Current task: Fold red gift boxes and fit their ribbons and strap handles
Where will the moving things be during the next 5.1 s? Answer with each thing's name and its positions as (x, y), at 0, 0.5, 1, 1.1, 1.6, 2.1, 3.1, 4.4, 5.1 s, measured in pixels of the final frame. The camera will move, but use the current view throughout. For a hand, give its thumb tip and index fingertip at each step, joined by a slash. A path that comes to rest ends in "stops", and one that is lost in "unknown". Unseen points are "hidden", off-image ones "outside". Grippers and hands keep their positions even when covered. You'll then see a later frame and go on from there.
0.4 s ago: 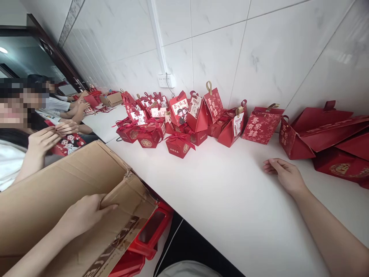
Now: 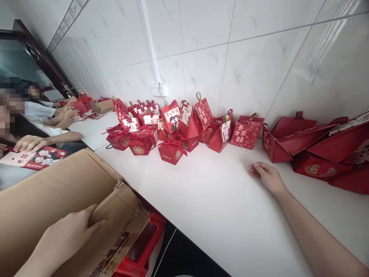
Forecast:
plain red triangular gift box: (219, 136) (219, 136) (227, 142) (232, 149) (242, 180) (241, 181) (243, 164) (259, 168) (215, 164)
white illustrated wedding card: (226, 131) (226, 131) (231, 136) (234, 143) (256, 170) (260, 172) (247, 159) (249, 149) (236, 148)
gold strap handle: (227, 118) (227, 118) (231, 123) (234, 129) (261, 150) (270, 158) (250, 148) (249, 138) (251, 143)
left hand: (104, 213)/(99, 219) (216, 134)/(215, 127) (222, 132)/(228, 125) (223, 136)/(229, 131) (245, 168)/(256, 153) (259, 183)/(265, 164) (242, 156)/(249, 152) (251, 157)/(247, 154) (248, 154)/(246, 156)
right hand: (254, 163)/(250, 167) (252, 161)/(249, 166) (253, 158)/(249, 162) (255, 158)/(253, 156) (263, 155)/(251, 156) (262, 155)/(253, 158) (259, 155)/(250, 157) (256, 161)/(259, 157) (248, 163)/(241, 153)

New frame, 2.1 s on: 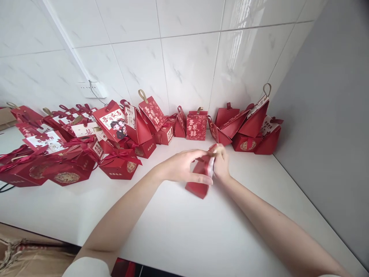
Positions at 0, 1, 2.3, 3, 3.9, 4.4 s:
plain red triangular gift box: (199, 180) (197, 163) (210, 163) (171, 171) (194, 161) (197, 169)
white illustrated wedding card: (211, 167) (197, 158) (198, 148) (185, 150) hidden hidden
gold strap handle: (216, 152) (198, 146) (196, 136) (197, 141) (200, 137) (199, 138)
left hand: (211, 181)/(213, 159) (193, 157)/(198, 150) (201, 155)/(197, 153) (196, 153)/(196, 155) (197, 148)/(198, 150) (196, 149)/(199, 152)
right hand: (210, 150)/(205, 154) (205, 152)/(200, 154) (206, 157)/(208, 153) (198, 163)/(190, 154) (200, 149)/(199, 147) (200, 148)/(200, 149)

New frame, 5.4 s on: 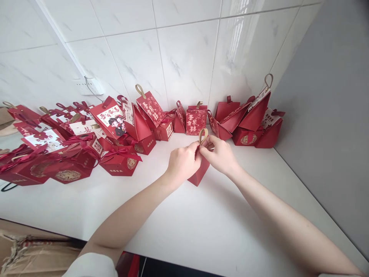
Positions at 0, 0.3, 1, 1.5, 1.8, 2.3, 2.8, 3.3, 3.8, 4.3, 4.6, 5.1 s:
white illustrated wedding card: hidden hidden hidden hidden hidden hidden hidden hidden (195, 153) (202, 149) (213, 127) (219, 129)
gold strap handle: (204, 136) (203, 136) (203, 136) (205, 138) (202, 138) (196, 136) (200, 139) (201, 140) (196, 130) (184, 126) (175, 122) (192, 133)
left hand: (197, 152)/(198, 151) (197, 150)/(198, 151) (197, 149)/(197, 152) (198, 151)/(200, 145) (198, 151)/(199, 150) (199, 141)/(195, 152) (196, 146)/(198, 154) (196, 149)/(198, 152) (194, 145)/(197, 145) (190, 138)/(190, 139) (181, 132)/(184, 132) (192, 143)/(195, 145)
right hand: (203, 148)/(203, 149) (204, 149)/(203, 149) (201, 147)/(203, 149) (202, 148)/(204, 151) (206, 149)/(205, 151) (205, 149)/(200, 149) (209, 146)/(202, 142) (210, 148)/(202, 147) (210, 150)/(205, 149) (213, 144)/(209, 143) (233, 118)/(232, 114) (237, 117)/(237, 113)

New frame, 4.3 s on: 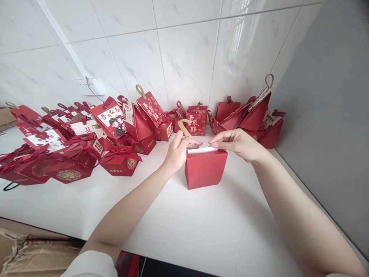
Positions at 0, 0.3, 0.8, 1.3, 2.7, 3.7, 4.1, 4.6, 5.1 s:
plain red triangular gift box: (205, 168) (205, 168) (206, 169) (197, 169) (194, 164) (197, 176) stops
white illustrated wedding card: (202, 149) (213, 127) (218, 130) (265, 157) (230, 174) (204, 159) (225, 134) (220, 140) (218, 129)
gold strap handle: (184, 126) (175, 123) (191, 133) (170, 127) (174, 126) (191, 135) (177, 124) stops
left hand: (190, 138)/(190, 139) (181, 133)/(184, 132) (191, 143)/(195, 145) (177, 136)/(181, 138) (178, 136)/(180, 137) (191, 146)/(193, 144) (180, 140)/(183, 137) stops
right hand: (213, 145)/(209, 143) (233, 118)/(232, 115) (236, 118)/(237, 114) (238, 123)/(235, 133) (200, 149)/(201, 152) (201, 141)/(199, 145) (230, 122)/(226, 115) (225, 158)/(220, 120) (223, 147)/(216, 128)

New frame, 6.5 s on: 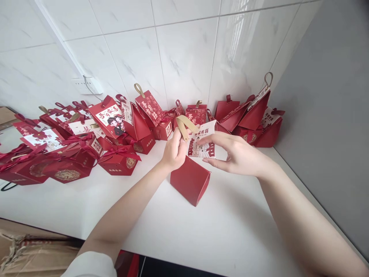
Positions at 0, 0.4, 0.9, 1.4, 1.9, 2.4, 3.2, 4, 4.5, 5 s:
plain red triangular gift box: (190, 180) (190, 180) (190, 180) (190, 180) (198, 176) (196, 182) (195, 181) (195, 181) (176, 178) (188, 171)
white illustrated wedding card: (203, 140) (204, 141) (201, 140) (198, 144) (195, 166) (197, 173) (195, 173) (195, 173) (182, 168) (192, 162)
gold strap handle: (186, 125) (186, 124) (174, 123) (170, 122) (163, 119) (185, 127) (202, 139) (195, 127) (191, 155) (196, 135)
left hand: (186, 138)/(192, 132) (186, 139)/(192, 137) (178, 136)/(182, 134) (175, 139)/(181, 136) (173, 134)/(177, 134) (186, 145)/(190, 143) (196, 146)/(200, 143) (192, 139)/(190, 157) (190, 135)/(183, 151) unknown
right hand: (207, 160)/(198, 148) (212, 152)/(201, 145) (211, 150)/(199, 148) (207, 154)/(199, 123) (208, 161)/(194, 155) (200, 160)/(209, 170) (201, 146)/(198, 138) (204, 139)/(205, 137) (195, 150)/(194, 150) (198, 142)/(199, 142)

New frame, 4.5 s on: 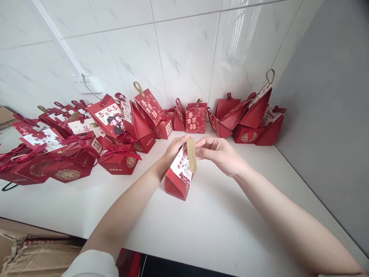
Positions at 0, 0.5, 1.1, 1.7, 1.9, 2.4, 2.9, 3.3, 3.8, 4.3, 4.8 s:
plain red triangular gift box: (178, 178) (190, 171) (202, 164) stops
white illustrated wedding card: (183, 167) (193, 161) (202, 155) (205, 157) (206, 157) (203, 158) stops
gold strap handle: (191, 154) (197, 134) (216, 128) (197, 131) (196, 127) (194, 129) (203, 127) (201, 123) stops
right hand: (196, 149)/(195, 149) (199, 141)/(200, 141) (217, 129)/(218, 130) (208, 133)/(210, 133) (209, 133)/(211, 133) (208, 134)/(208, 134) (212, 131)/(211, 134) stops

